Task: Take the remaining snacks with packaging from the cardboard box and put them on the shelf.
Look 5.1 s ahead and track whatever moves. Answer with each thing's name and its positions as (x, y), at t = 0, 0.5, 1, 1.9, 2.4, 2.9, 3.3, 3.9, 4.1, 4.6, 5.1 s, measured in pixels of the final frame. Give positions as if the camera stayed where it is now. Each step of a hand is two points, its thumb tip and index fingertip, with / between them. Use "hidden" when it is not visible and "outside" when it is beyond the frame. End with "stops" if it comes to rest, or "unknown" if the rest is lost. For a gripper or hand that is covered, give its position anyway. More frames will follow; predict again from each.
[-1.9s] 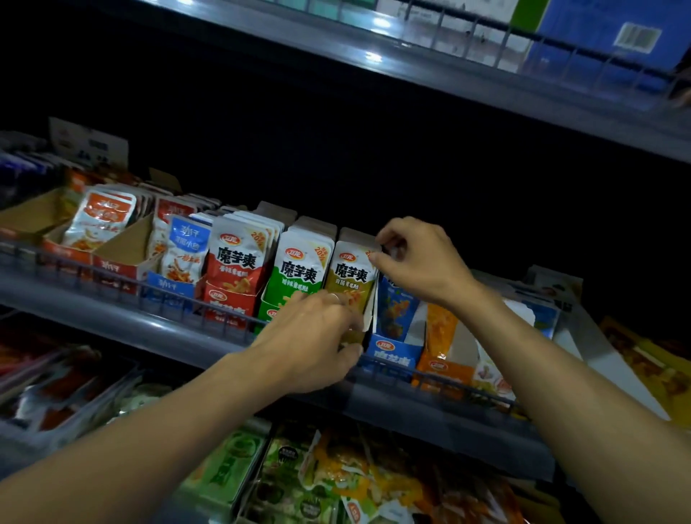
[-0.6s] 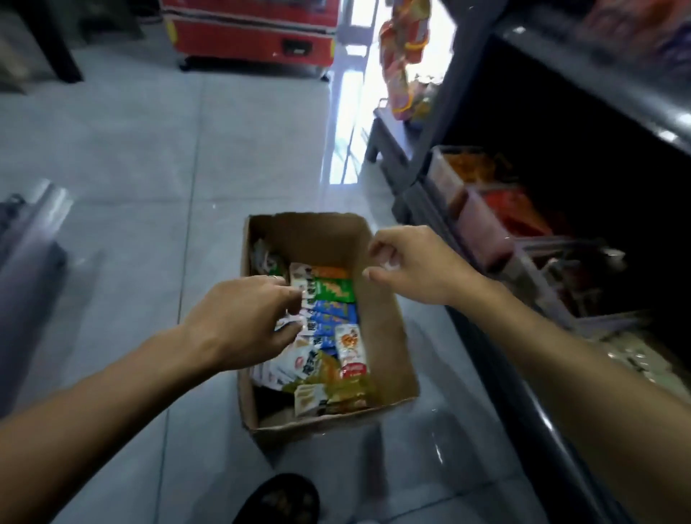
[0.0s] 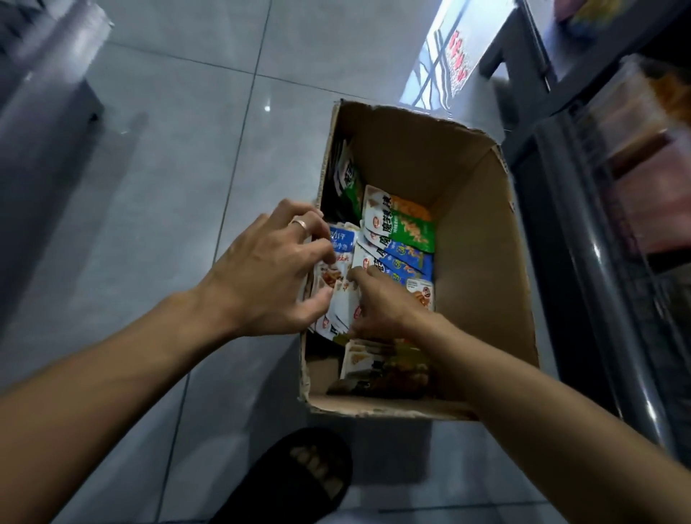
bunch of olive-gold snack packets: (348, 303) (396, 287) (395, 180) (324, 132) (444, 94) hidden hidden hidden hidden hidden hidden
green snack packet: (401, 229) (401, 229) (401, 229) (388, 235) (537, 239) outside hidden hidden hidden hidden hidden
blue snack packet: (402, 255) (402, 255) (402, 255) (380, 246) (487, 219) outside hidden hidden hidden hidden hidden
left hand: (331, 291)/(321, 263) (345, 284)/(334, 253) (385, 230)/(375, 178) (346, 167)/(319, 132) (424, 153)/(446, 48) unknown
right hand: (348, 334)/(349, 276) (398, 250)/(402, 252) (420, 163)/(423, 156) (392, 242)/(395, 239) (506, 195)/(501, 188) outside unknown

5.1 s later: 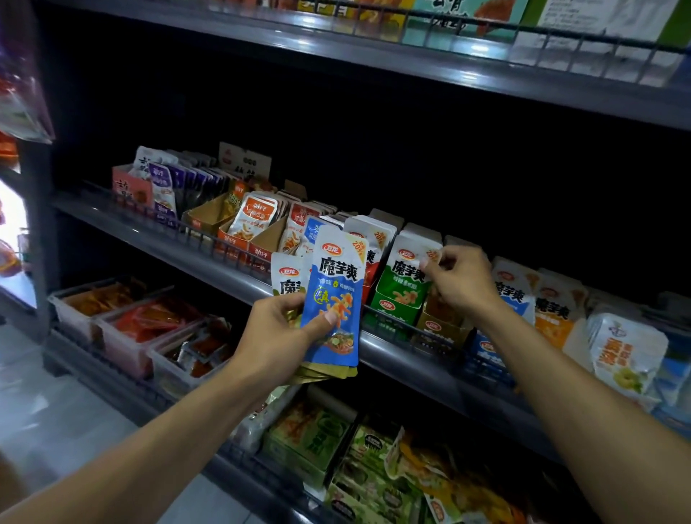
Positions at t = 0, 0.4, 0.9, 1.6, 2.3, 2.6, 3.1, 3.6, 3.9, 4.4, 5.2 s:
bunch of olive-gold snack packets: (288, 280) (340, 296) (468, 352) (439, 339) (450, 334) (473, 340) (499, 342) (496, 325) (512, 271) (480, 262) (452, 289)
blue snack packet: (335, 297) (386, 317) (578, 290) (505, 306) (503, 314) stops
left hand: (338, 312)/(336, 307) (378, 337)/(381, 331) (474, 383)/(476, 356) (442, 362)/(450, 337) (453, 352)/(457, 302) (477, 364)/(450, 263) (507, 372)/(498, 297) (482, 373)/(478, 343) (461, 333)/(443, 296) (434, 343)/(437, 296) (430, 341)/(437, 297)
right hand: (421, 258)/(423, 269) (447, 234)/(444, 234) (587, 274)/(593, 261) (516, 289)/(522, 277) (509, 272)/(513, 263) (488, 301)/(486, 278) (509, 309)/(512, 294) (506, 308)/(511, 289) (528, 260)/(540, 249) (486, 251)/(500, 238) (452, 284)/(470, 245)

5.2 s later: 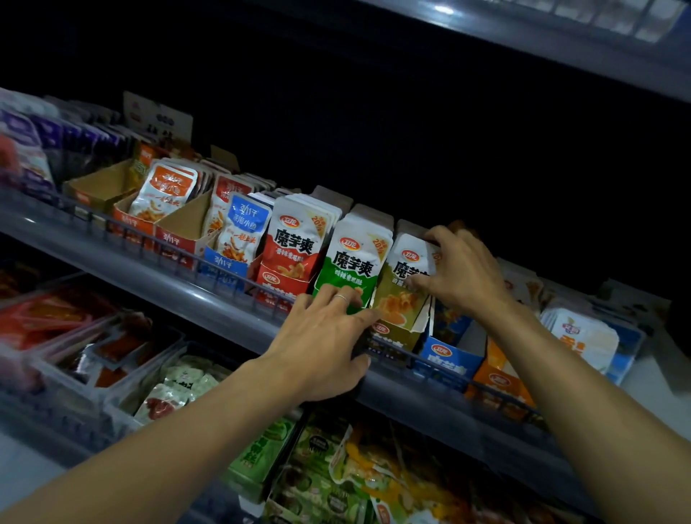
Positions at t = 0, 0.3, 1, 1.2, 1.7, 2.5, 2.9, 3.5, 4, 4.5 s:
bunch of olive-gold snack packets: (404, 283) (406, 282) (416, 267) stops
left hand: (376, 349)/(385, 295) (379, 342)/(382, 298) (106, 438)/(89, 424) outside outside outside outside outside outside outside
right hand: (404, 278)/(425, 232) (409, 265)/(427, 230) (143, 345)/(161, 306) outside outside outside outside outside outside outside

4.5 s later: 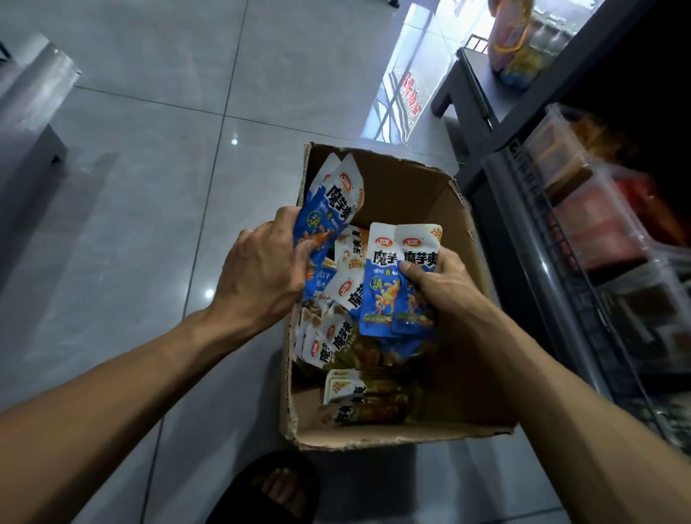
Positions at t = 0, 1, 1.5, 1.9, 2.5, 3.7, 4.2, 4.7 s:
bunch of blue snack packets: (399, 281) outside hidden hidden hidden hidden hidden hidden
left hand: (316, 235)/(302, 214) outside unknown
right hand: (399, 259)/(401, 256) outside unknown

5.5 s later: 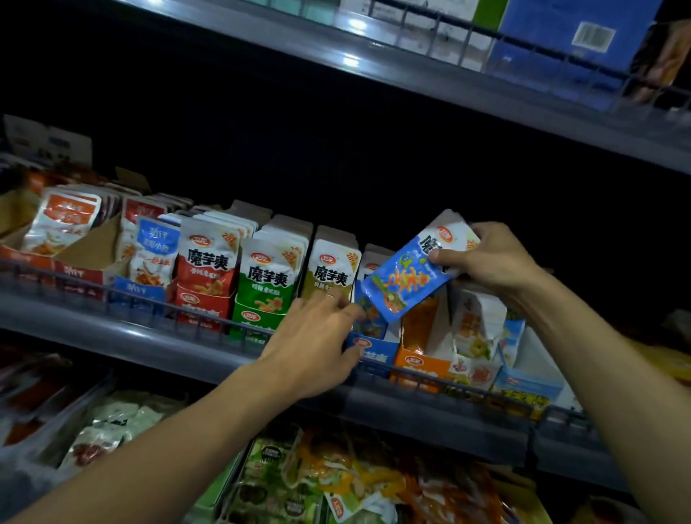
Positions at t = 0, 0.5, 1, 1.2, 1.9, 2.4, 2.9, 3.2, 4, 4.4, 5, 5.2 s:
bunch of blue snack packets: (418, 268) (375, 297) (375, 294) (377, 295) (376, 295) hidden hidden hidden hidden hidden hidden hidden
left hand: (369, 340)/(369, 302) (357, 352)/(365, 315) (357, 353)/(366, 311) (357, 345)/(365, 304) (190, 400)/(186, 370) outside unknown
right hand: (430, 254)/(440, 247) (374, 300)/(382, 265) (377, 291)/(391, 247) (382, 283)/(395, 243) (192, 316)/(206, 280) outside outside outside outside outside outside outside

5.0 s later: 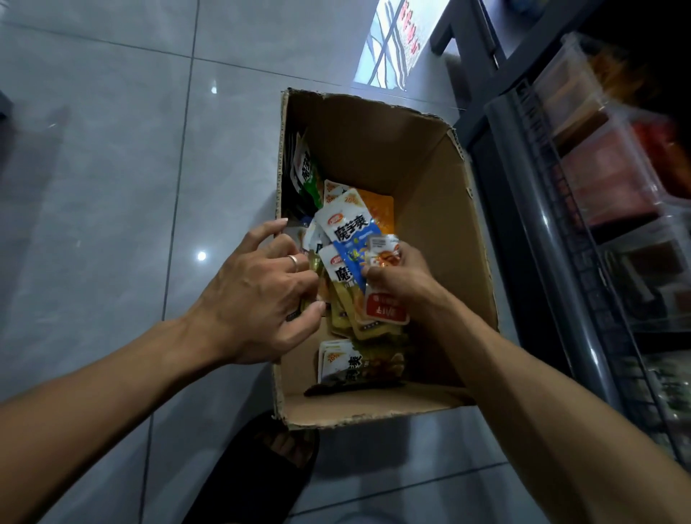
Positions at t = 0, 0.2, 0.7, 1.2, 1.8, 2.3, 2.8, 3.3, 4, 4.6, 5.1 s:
red and white snack packet: (384, 281) (404, 263) (588, 275) outside hidden hidden hidden hidden hidden hidden hidden
blue snack packet: (352, 232) (383, 206) (639, 161) outside hidden hidden hidden hidden hidden hidden hidden
bunch of gold snack packets: (345, 292) (354, 275) (528, 307) outside hidden hidden hidden hidden hidden hidden hidden
left hand: (326, 298)/(304, 300) (338, 300)/(308, 298) (595, 186)/(587, 203) outside unknown
right hand: (361, 270)/(375, 252) (383, 250)/(394, 231) (590, 256)/(568, 228) outside unknown

